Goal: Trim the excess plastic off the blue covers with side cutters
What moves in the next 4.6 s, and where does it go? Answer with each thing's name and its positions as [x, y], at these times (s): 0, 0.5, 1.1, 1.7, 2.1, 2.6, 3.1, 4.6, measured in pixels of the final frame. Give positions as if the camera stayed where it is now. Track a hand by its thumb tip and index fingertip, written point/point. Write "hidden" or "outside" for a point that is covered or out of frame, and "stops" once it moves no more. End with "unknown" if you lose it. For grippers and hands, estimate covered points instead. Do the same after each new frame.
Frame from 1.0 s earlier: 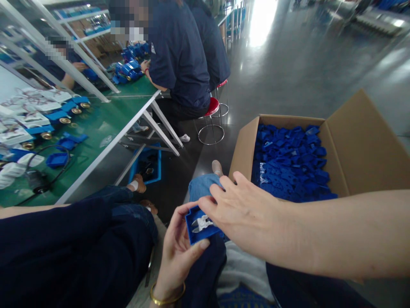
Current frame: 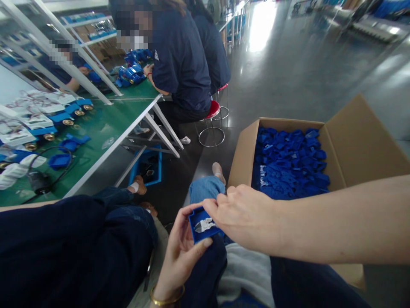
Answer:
blue plastic cover: [203, 227] [167, 203] [206, 211] [203, 206] [208, 210] [212, 211] [210, 213] [216, 218]
side cutters with green handles: [209, 224] [219, 187] [224, 179] [246, 198] [240, 200] [237, 201] stops
left hand: [212, 235]/[200, 208] [183, 204]/[165, 196] [193, 218]/[199, 198] [211, 221]/[195, 192] [225, 220]/[211, 191] [226, 222]/[213, 191] [224, 222]/[213, 193] [228, 227]/[218, 197]
right hand: [219, 211]/[214, 209] [233, 180]/[229, 183] [213, 196]/[203, 192] [260, 197]/[244, 191] [246, 192]/[238, 188] [245, 191]/[238, 188] [243, 192]/[238, 187] [246, 197]/[242, 198]

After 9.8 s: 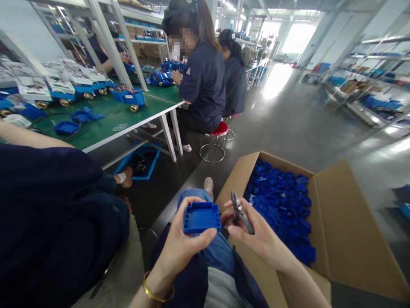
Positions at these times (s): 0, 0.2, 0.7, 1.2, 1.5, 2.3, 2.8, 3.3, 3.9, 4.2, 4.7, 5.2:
blue plastic cover: [202, 217] [201, 218] [199, 221] [200, 224] [201, 225] [203, 227] [201, 225] [200, 226] [197, 225] [195, 220] [190, 214] [213, 252]
side cutters with green handles: [242, 213] [243, 221] [238, 232] [239, 233] [239, 235] [240, 237] [238, 236] [236, 236] [233, 234] [227, 225] [225, 215] [225, 219]
left hand: [216, 226]/[203, 205] [214, 226]/[202, 206] [212, 229]/[200, 207] [213, 233]/[202, 209] [213, 234]/[203, 210] [213, 237]/[206, 212] [213, 235]/[204, 212] [211, 234]/[202, 212] [211, 233]/[200, 212] [209, 226]/[196, 208] [202, 215]/[190, 203] [208, 226]/[214, 217]
right hand: [227, 227]/[222, 209] [246, 225]/[231, 215] [255, 228]/[232, 216] [257, 227]/[234, 219] [256, 229]/[235, 220] [255, 230]/[238, 225] [251, 230]/[235, 223] [246, 232]/[233, 224] [243, 228]/[236, 224] [242, 213]/[234, 213] [213, 213]/[206, 210] [213, 226]/[209, 225]

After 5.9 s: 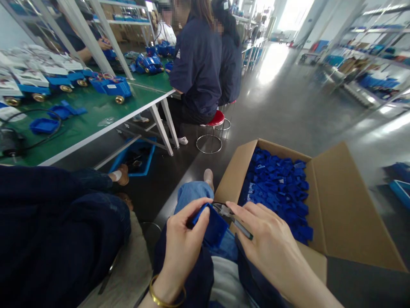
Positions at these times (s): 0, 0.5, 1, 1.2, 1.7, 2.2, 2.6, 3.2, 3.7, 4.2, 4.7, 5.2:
blue plastic cover: [213, 226] [213, 229] [212, 228] [212, 228] [211, 229] [210, 229] [210, 229] [211, 231] [213, 233] [212, 239] [198, 242] [186, 255]
side cutters with green handles: [232, 218] [229, 220] [230, 219] [230, 219] [229, 220] [228, 220] [226, 221] [230, 222] [231, 222] [233, 225] [249, 201] [246, 205]
left hand: [208, 209]/[213, 203] [206, 211]/[212, 203] [207, 211]/[212, 203] [206, 211]/[212, 203] [206, 211]/[211, 203] [206, 212]/[209, 203] [206, 211]/[210, 202] [208, 212]/[214, 204] [209, 212]/[215, 204] [212, 214]/[219, 206] [208, 215]/[216, 214] [197, 224]/[198, 226]
right hand: [239, 224]/[224, 206] [237, 226]/[222, 207] [237, 225]/[222, 207] [236, 225]/[222, 207] [236, 226]/[223, 208] [236, 226]/[223, 209] [235, 226]/[222, 210] [231, 228]/[220, 217] [233, 224]/[221, 216] [232, 245]/[221, 239] [250, 208]/[244, 202] [250, 209]/[248, 208]

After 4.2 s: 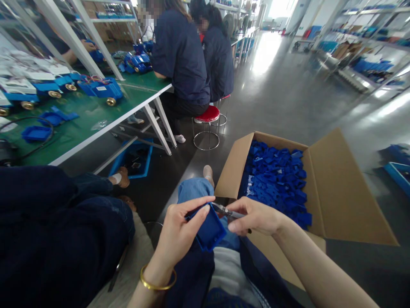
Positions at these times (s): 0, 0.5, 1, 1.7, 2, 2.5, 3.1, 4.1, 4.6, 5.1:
blue plastic cover: [209, 228] [195, 232] [184, 244] [194, 248] [204, 239] [206, 233] [207, 232] [206, 222] [199, 236] [213, 252]
side cutters with green handles: [229, 214] [246, 192] [243, 195] [239, 207] [238, 217] [239, 221] [238, 221] [231, 212] [237, 199] [228, 194]
left hand: [208, 206]/[215, 198] [204, 207]/[212, 205] [194, 216]/[195, 218] [209, 222]/[209, 222] [214, 217]/[215, 216] [212, 214]/[214, 214] [212, 216]/[215, 216] [208, 208]/[212, 207] [211, 213]/[207, 213] [229, 228]/[231, 230]
right hand: [229, 232]/[219, 229] [247, 198]/[242, 193] [247, 199]/[245, 198] [243, 211]/[235, 209] [253, 232]/[234, 222] [245, 228]/[234, 227] [246, 228]/[241, 230] [244, 222]/[231, 213] [234, 213]/[237, 205] [233, 198]/[230, 201]

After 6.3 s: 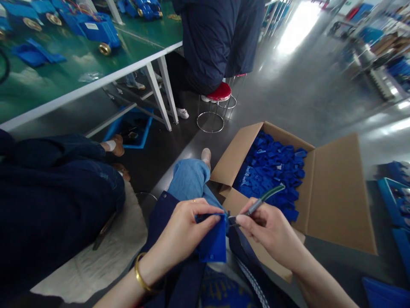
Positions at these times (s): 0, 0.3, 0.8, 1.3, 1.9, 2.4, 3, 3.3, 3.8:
blue plastic cover: [213, 239] [215, 242] [217, 247] [214, 240] [217, 243] [212, 233] [214, 232] [214, 231] [217, 235]
side cutters with green handles: [252, 210] [255, 213] [254, 214] [261, 216] [259, 219] [260, 222] [256, 220] [261, 217] [257, 219]
right hand: [235, 215]/[242, 226] [234, 218]/[237, 224] [236, 227]/[244, 236] [238, 217]/[243, 222] [236, 226]/[242, 229] [240, 216]/[240, 217] [235, 220]/[236, 221] [238, 220]/[239, 218] [236, 223]/[237, 221]

